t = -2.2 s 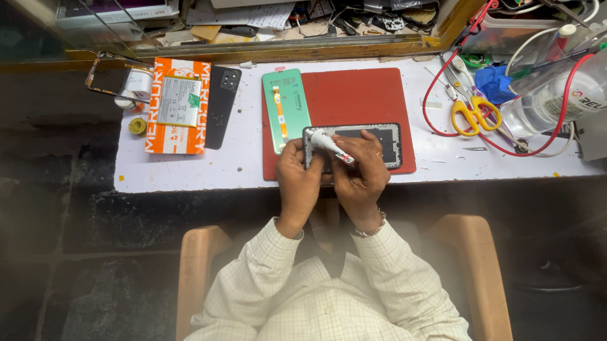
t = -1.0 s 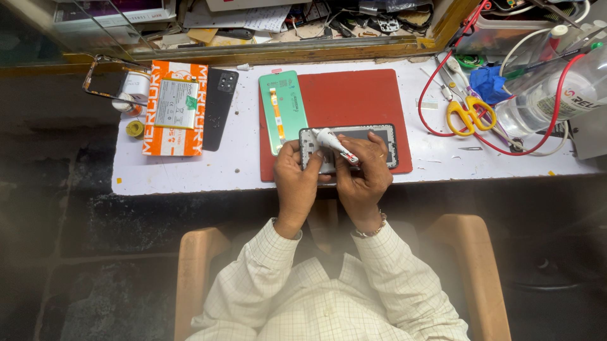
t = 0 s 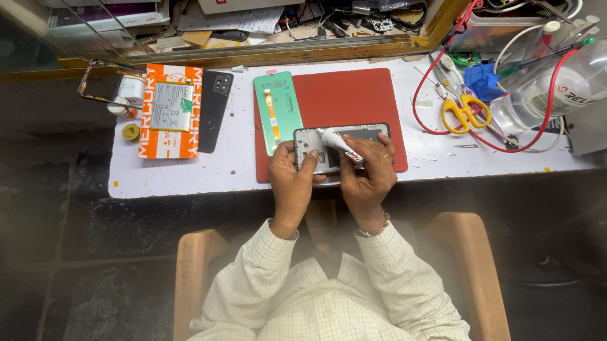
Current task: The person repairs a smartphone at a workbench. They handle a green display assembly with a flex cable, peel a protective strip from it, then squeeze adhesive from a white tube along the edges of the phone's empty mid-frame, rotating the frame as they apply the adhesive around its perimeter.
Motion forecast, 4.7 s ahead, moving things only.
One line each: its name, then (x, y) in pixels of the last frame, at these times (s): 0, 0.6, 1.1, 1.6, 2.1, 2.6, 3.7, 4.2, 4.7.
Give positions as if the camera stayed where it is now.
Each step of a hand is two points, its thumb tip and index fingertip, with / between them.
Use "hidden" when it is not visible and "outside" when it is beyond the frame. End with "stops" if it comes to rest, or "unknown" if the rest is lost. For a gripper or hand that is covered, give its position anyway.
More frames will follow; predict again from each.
white adhesive tube: (340, 145) (346, 144) (350, 144) (355, 143) (354, 144) (357, 144) (361, 144) (366, 143) (369, 143)
right hand: (343, 150)/(348, 142) (348, 150)/(354, 142) (352, 149)/(358, 141) (356, 148)/(363, 139) (355, 149)/(362, 141) (358, 149)/(365, 141) (361, 147)/(369, 140) (366, 147)/(374, 140) (368, 147)/(378, 139)

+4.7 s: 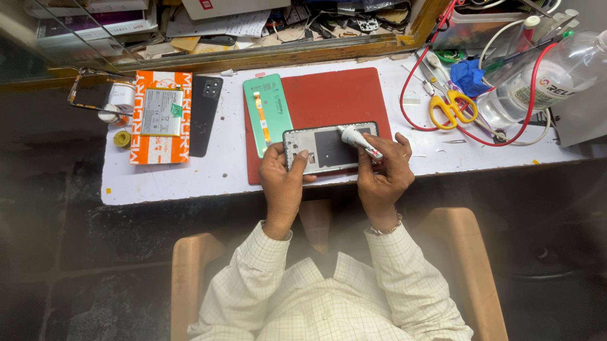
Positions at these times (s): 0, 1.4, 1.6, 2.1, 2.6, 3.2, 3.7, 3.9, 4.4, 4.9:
white adhesive tube: (360, 142) (374, 140) (374, 140) (379, 140) (384, 139) (388, 138) (394, 138) (395, 138) (396, 139) (404, 142)
right hand: (360, 146)/(369, 137) (373, 144)/(381, 136) (374, 143)/(383, 135) (380, 143)/(388, 135) (383, 142)/(391, 135) (389, 141)/(396, 135) (394, 139)/(401, 134) (394, 139)/(402, 135) (397, 140)/(405, 136) (403, 144)/(412, 140)

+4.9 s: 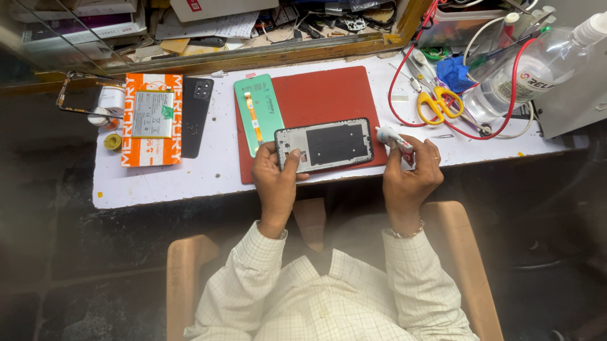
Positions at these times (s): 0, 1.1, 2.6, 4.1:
phone mid-frame: (322, 146) (322, 145) (337, 125) (340, 128)
white adhesive tube: (394, 139) (393, 141) (402, 140) (345, 139)
left hand: (296, 149)/(289, 146) (295, 150)/(289, 146) (316, 126)/(308, 119) (304, 165)/(285, 127)
right hand: (393, 141)/(401, 137) (393, 140)/(400, 137) (400, 142)/(416, 131) (354, 143)/(355, 129)

